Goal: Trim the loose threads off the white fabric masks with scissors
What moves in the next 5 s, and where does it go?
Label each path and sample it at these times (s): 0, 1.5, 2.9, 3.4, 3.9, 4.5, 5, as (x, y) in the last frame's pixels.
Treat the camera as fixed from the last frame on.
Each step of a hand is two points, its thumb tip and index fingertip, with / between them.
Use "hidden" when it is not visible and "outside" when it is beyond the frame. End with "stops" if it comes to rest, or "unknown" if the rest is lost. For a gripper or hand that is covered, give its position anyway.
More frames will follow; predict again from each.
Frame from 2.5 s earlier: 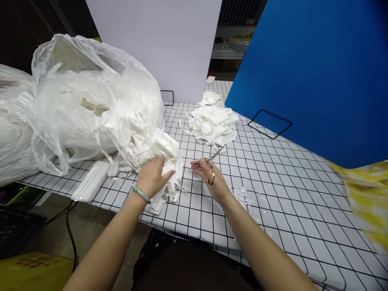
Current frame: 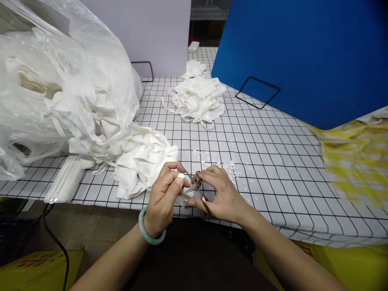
metal scissors with copper handles: (196, 185) (210, 195) hidden hidden (242, 74) (187, 130) (194, 150)
white fabric mask: (186, 188) (195, 186) (181, 108) (257, 53) (192, 130) (153, 175) (154, 166)
left hand: (180, 177)/(189, 189) (196, 187)/(204, 200) unknown
right hand: (185, 202)/(195, 189) (198, 205)/(223, 210) unknown

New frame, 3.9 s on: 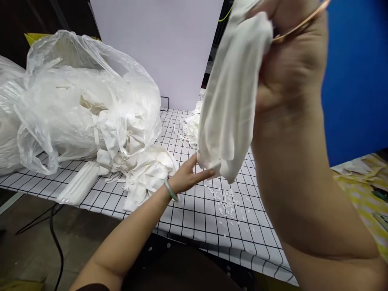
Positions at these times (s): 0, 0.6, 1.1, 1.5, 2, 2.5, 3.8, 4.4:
metal scissors with copper handles: (243, 125) (198, 154) (201, 172) (212, 184) (205, 173) (203, 200) (208, 209) (228, 216)
white fabric mask: (202, 157) (165, 188) (167, 180) (177, 169) (182, 173) (187, 183) (183, 181) (184, 190)
left hand: (214, 172)/(209, 155) (162, 180)/(175, 179) (168, 177)/(163, 185) (190, 165)/(198, 169) (188, 182)/(194, 190) (192, 189)/(198, 202) (201, 199)/(206, 210) (219, 205)/(221, 217)

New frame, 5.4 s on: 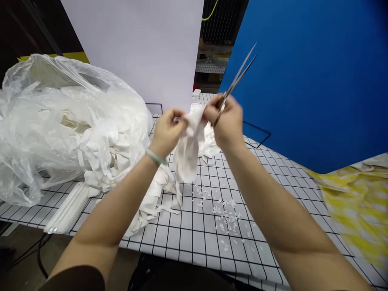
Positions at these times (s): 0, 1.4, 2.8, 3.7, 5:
metal scissors with copper handles: (228, 93) (189, 193) (190, 205) (200, 237) (227, 246)
white fabric mask: (189, 145) (203, 127) stops
white fabric mask: hidden (167, 199) (167, 201) (180, 208) (185, 205)
left hand: (188, 120)/(188, 119) (175, 235)/(163, 252) (167, 234)/(177, 242) (188, 232)/(186, 251) (224, 237)/(225, 250)
right hand: (205, 108)/(212, 106) (177, 210)/(176, 202) (168, 220)/(179, 213) (188, 259)/(210, 256) (217, 247)/(239, 268)

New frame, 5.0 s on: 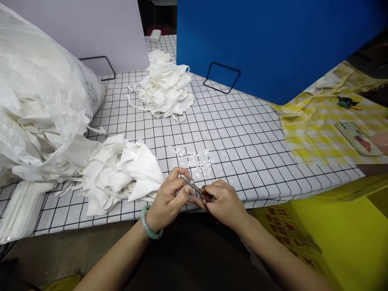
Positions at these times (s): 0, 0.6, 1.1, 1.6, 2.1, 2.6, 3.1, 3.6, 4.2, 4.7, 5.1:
metal scissors with copper handles: (199, 192) (200, 192) (205, 183) (152, 182) (175, 191) (156, 161) (151, 157) (170, 179) (175, 189) (178, 190) (193, 190)
white fabric mask: (149, 170) (148, 169) (167, 189) (143, 175) (144, 175) (144, 183) (143, 186) (141, 177) (138, 171) (136, 171) (143, 170)
left hand: (191, 186)/(195, 196) (189, 184)/(191, 195) (156, 191)/(162, 187) (130, 174)/(133, 177) (121, 173)/(122, 176) (122, 169)/(131, 179) (138, 194)/(143, 208) (144, 177)/(155, 186) (157, 187)/(165, 196) (162, 190)/(170, 197) (181, 188)/(188, 196)
right hand: (190, 196)/(211, 204) (187, 206)/(207, 204) (188, 191)/(193, 192) (153, 187)/(153, 184) (167, 198)/(167, 194) (142, 173)/(148, 169) (135, 173)/(142, 170) (154, 196)/(166, 185) (163, 208)/(188, 200) (164, 206)/(191, 202) (179, 197)/(202, 201)

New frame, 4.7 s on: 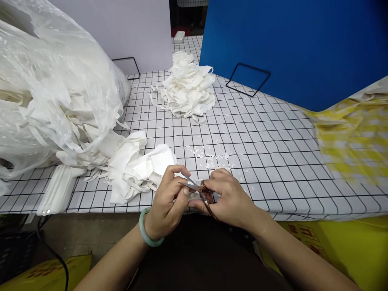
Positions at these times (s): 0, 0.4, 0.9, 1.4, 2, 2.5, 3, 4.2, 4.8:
metal scissors with copper handles: (199, 189) (213, 191) (197, 194) hidden (171, 147) (190, 111) (200, 161) (185, 140) (179, 129)
white fabric mask: (161, 166) (161, 166) (163, 173) (160, 98) (186, 85) stops
white fabric mask: hidden hidden hidden hidden (157, 162) (137, 122) (140, 151) (154, 159) (147, 157)
left hand: (187, 187)/(195, 194) (205, 187)/(211, 196) (102, 176)/(116, 183) unknown
right hand: (186, 203)/(212, 203) (199, 196)/(222, 204) (194, 197)/(199, 193) unknown

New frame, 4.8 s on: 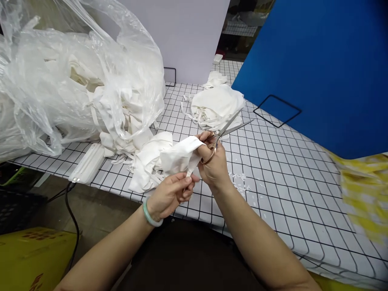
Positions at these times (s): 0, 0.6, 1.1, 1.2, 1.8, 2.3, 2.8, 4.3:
metal scissors with copper handles: (218, 138) (197, 168) (212, 190) (212, 191) (214, 191) (230, 198) (256, 200) (234, 113)
white fabric mask: (182, 155) (182, 168) (179, 171) (179, 171) (182, 171) (190, 173) (194, 179) (200, 141)
left hand: (193, 176)/(198, 181) (183, 163)/(189, 175) (199, 178)/(203, 191) (200, 179)/(204, 191) (205, 183)/(212, 194) (225, 188)/(229, 198) (238, 200)/(244, 209) (183, 176)/(184, 178)
right hand: (195, 145)/(203, 141) (182, 181)/(186, 173) (198, 201)/(214, 202) (200, 201)/(217, 203) (200, 200)/(219, 204) (218, 199)/(235, 213) (231, 204)/(230, 199) (201, 118)/(208, 123)

